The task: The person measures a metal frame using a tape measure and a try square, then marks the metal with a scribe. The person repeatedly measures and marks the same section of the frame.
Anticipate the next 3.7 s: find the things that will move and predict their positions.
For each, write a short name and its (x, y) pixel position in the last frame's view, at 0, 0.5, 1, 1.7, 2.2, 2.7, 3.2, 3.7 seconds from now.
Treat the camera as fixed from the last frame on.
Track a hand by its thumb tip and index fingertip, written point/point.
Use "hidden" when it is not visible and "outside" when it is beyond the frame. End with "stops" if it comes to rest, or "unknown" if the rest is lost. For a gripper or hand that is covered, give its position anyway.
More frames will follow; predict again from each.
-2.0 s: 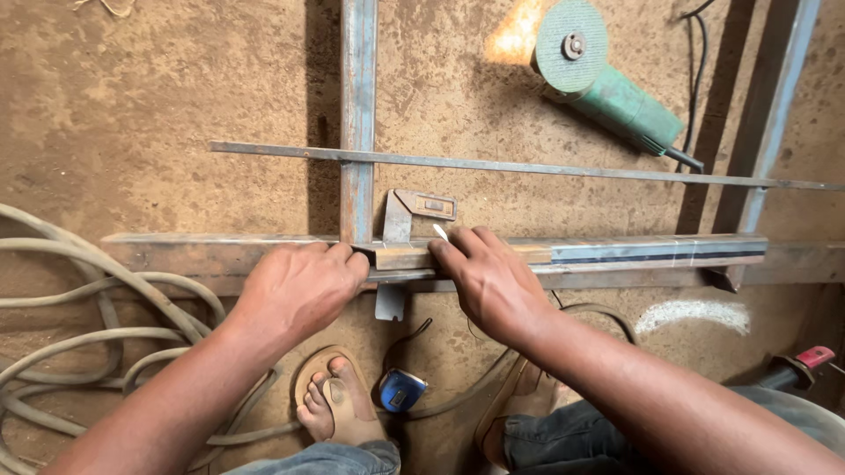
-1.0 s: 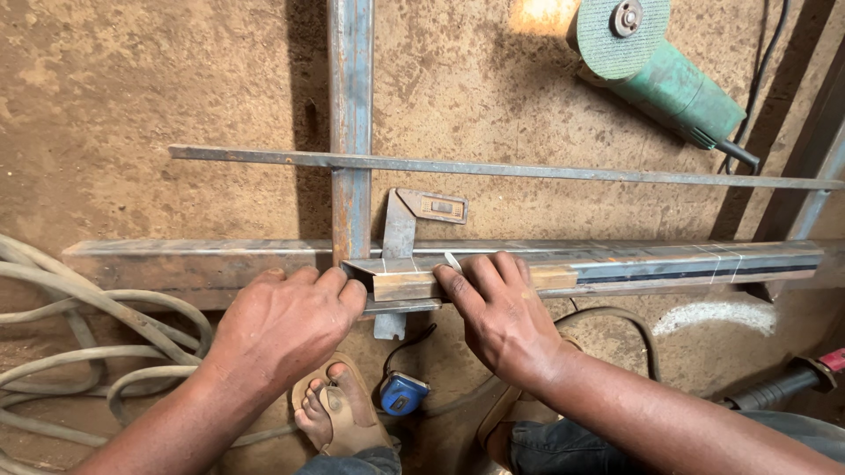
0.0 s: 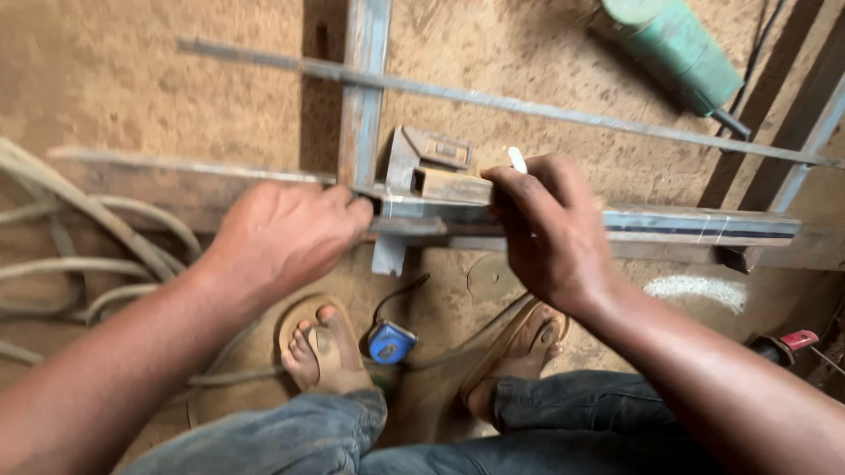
short rusty square tube: (478, 190) (441, 244) (435, 242) (418, 263) (436, 343) (437, 306) (436, 294) (449, 307)
white chalk stick: (516, 160) (471, 219) (463, 215) (456, 230) (453, 265) (451, 290) (451, 285) (348, 351)
right hand: (498, 195)/(487, 176) (475, 250)/(459, 225) (458, 250)/(455, 221) (444, 270)/(455, 254) (455, 327)/(463, 318) (465, 300)/(465, 293) (469, 296)/(488, 319) (378, 372)/(374, 361)

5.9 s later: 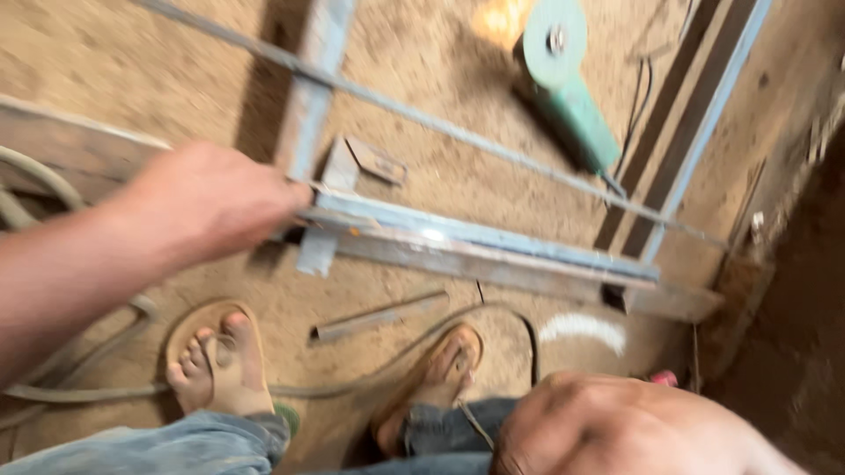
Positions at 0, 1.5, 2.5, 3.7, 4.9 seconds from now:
white chalk stick: hidden (440, 343) (443, 339) (399, 124) (404, 107)
blue tape measure: (481, 430) (439, 387) (440, 382) (437, 116) (484, 80)
flat metal bar with bearing: (330, 218) (298, 211) (298, 216) (313, 199) (319, 202)
left hand: (272, 203)/(278, 199) (235, 201)/(242, 196) (255, 210)/(241, 204) (271, 186)/(259, 180) (296, 199)/(264, 188)
right hand: outside (481, 359)/(447, 354) (483, 365)/(461, 357) (423, 142)/(407, 133) (433, 112)/(428, 104)

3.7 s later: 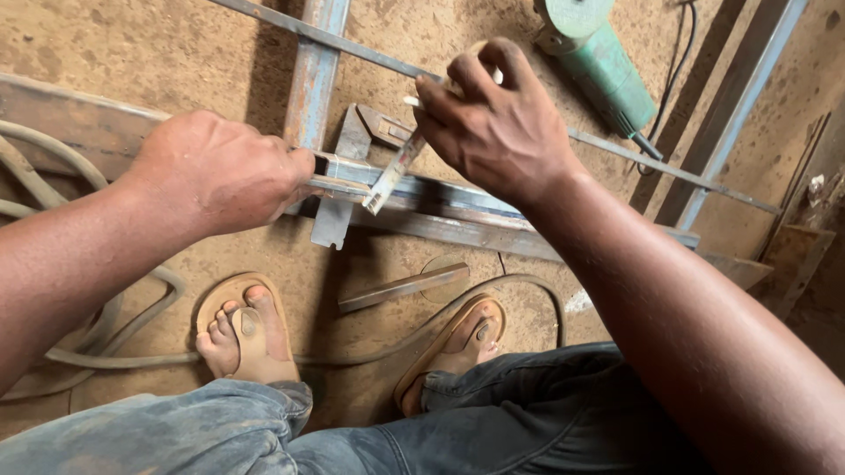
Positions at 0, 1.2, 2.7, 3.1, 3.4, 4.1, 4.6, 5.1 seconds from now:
white chalk stick: (412, 102) (416, 84) (419, 65) (488, 104) (472, 151) (441, 241) (424, 293) (417, 308)
blue tape measure: (452, 90) (503, 47) (521, 30) (482, 137) hidden hidden hidden hidden
flat metal bar with bearing: (327, 187) (396, 153) (365, 167) (365, 204) (360, 245) (151, 232) (177, 250) (210, 461)
left hand: (285, 177)/(272, 171) (310, 188)/(278, 178) (295, 176)/(282, 176) (303, 178)/(274, 169) (302, 183)/(261, 172) (163, 152)/(120, 155) (191, 151)/(198, 134) (247, 168)/(243, 231)
right hand: (438, 120)/(421, 111) (448, 87)/(442, 79) (445, 82)/(433, 77) (509, 129)/(486, 126) (502, 221)/(498, 211) (478, 284)/(496, 292) (441, 317)/(459, 318) (421, 326)/(439, 322)

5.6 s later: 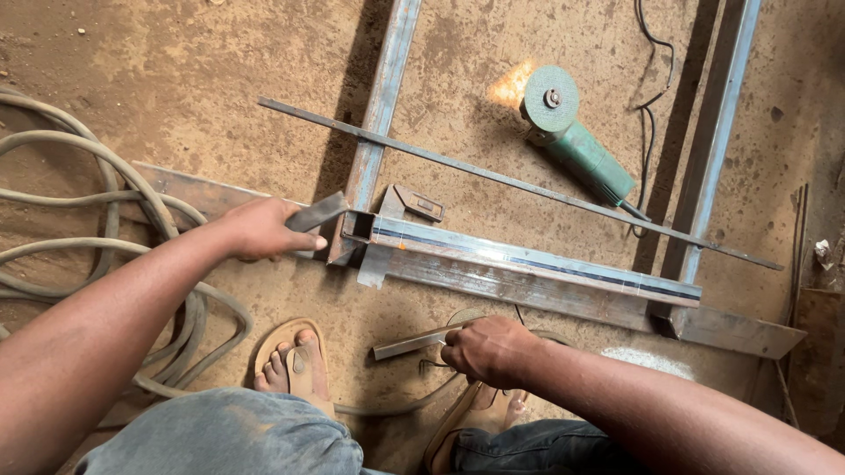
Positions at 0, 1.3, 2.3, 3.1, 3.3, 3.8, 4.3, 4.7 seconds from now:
white chalk stick: (441, 343) hidden hidden (410, 310) (409, 307) (423, 299) (401, 302) hidden
blue tape measure: hidden hidden hidden hidden hidden hidden (425, 331) (346, 337)
flat metal bar with bearing: (306, 218) (300, 237) (201, 271) stops
left hand: (322, 246)/(307, 234) (312, 262)/(295, 243) (318, 270)/(294, 226) (307, 277)/(307, 235) (308, 277)/(307, 237) (332, 237)/(330, 189) (255, 210)/(245, 202) (245, 291)/(251, 254)

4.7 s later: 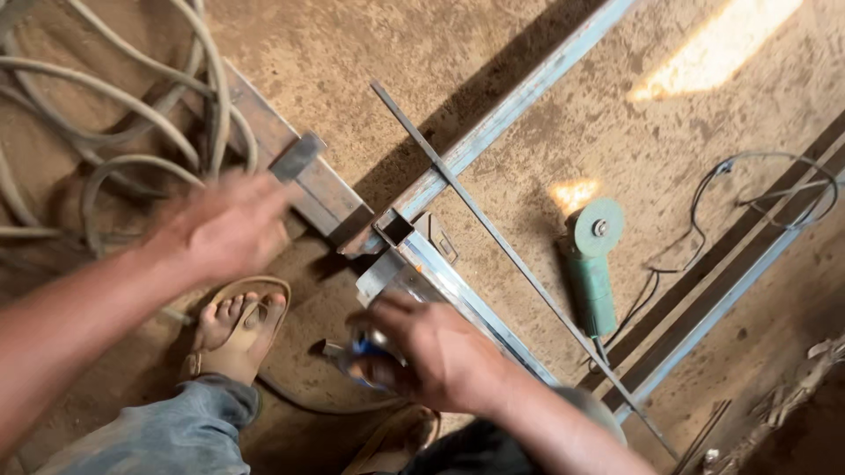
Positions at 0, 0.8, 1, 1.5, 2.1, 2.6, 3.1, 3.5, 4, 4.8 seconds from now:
blue tape measure: (372, 354) (295, 320) (307, 292) (324, 289) (341, 294) (341, 288) (353, 290) stops
left hand: (261, 233)/(281, 195) (311, 341)/(306, 289) (327, 309)/(316, 266) (347, 299)/(328, 262) (349, 305)/(360, 245) (345, 306)/(330, 259) (357, 249)/(357, 255) (363, 244)/(364, 255) stops
right hand: (362, 371)/(358, 323) (433, 197)/(432, 198) (412, 203)/(411, 213) (394, 204)/(393, 218) (393, 203)/(393, 215) (395, 204)/(396, 219) (393, 210)/(393, 222) (394, 209)/(393, 219) (393, 209)/(393, 220) (424, 199)/(415, 196)

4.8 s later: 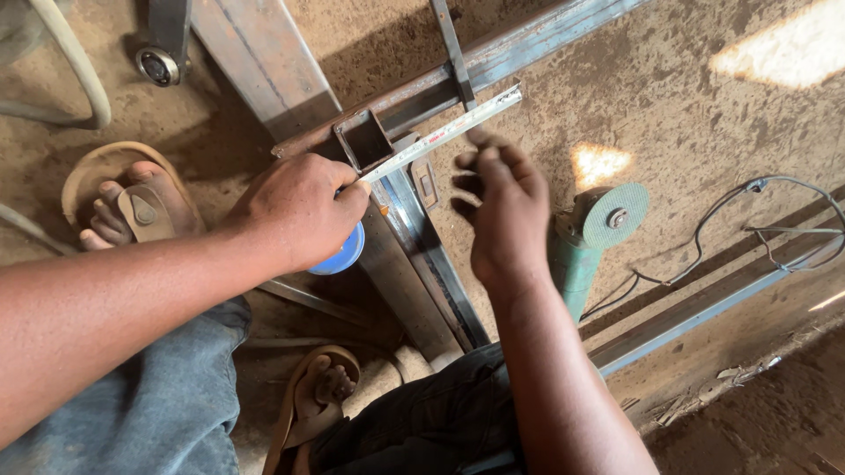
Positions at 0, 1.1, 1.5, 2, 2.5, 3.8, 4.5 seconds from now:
blue tape measure: (338, 248) (340, 251) (337, 248) (308, 260) (314, 255) (316, 255) (328, 252)
left hand: (359, 190)/(360, 199) (363, 191)/(356, 203) (368, 191)/(359, 201) (344, 206)/(336, 221) (357, 203)/(340, 223) (345, 202)/(341, 215) (365, 192)/(345, 216)
right hand: (480, 154)/(464, 143) (436, 159)/(423, 171) (424, 161)/(424, 177) (440, 151)/(436, 161) (465, 138)/(463, 165) (420, 161)/(409, 172) (418, 160)/(409, 176)

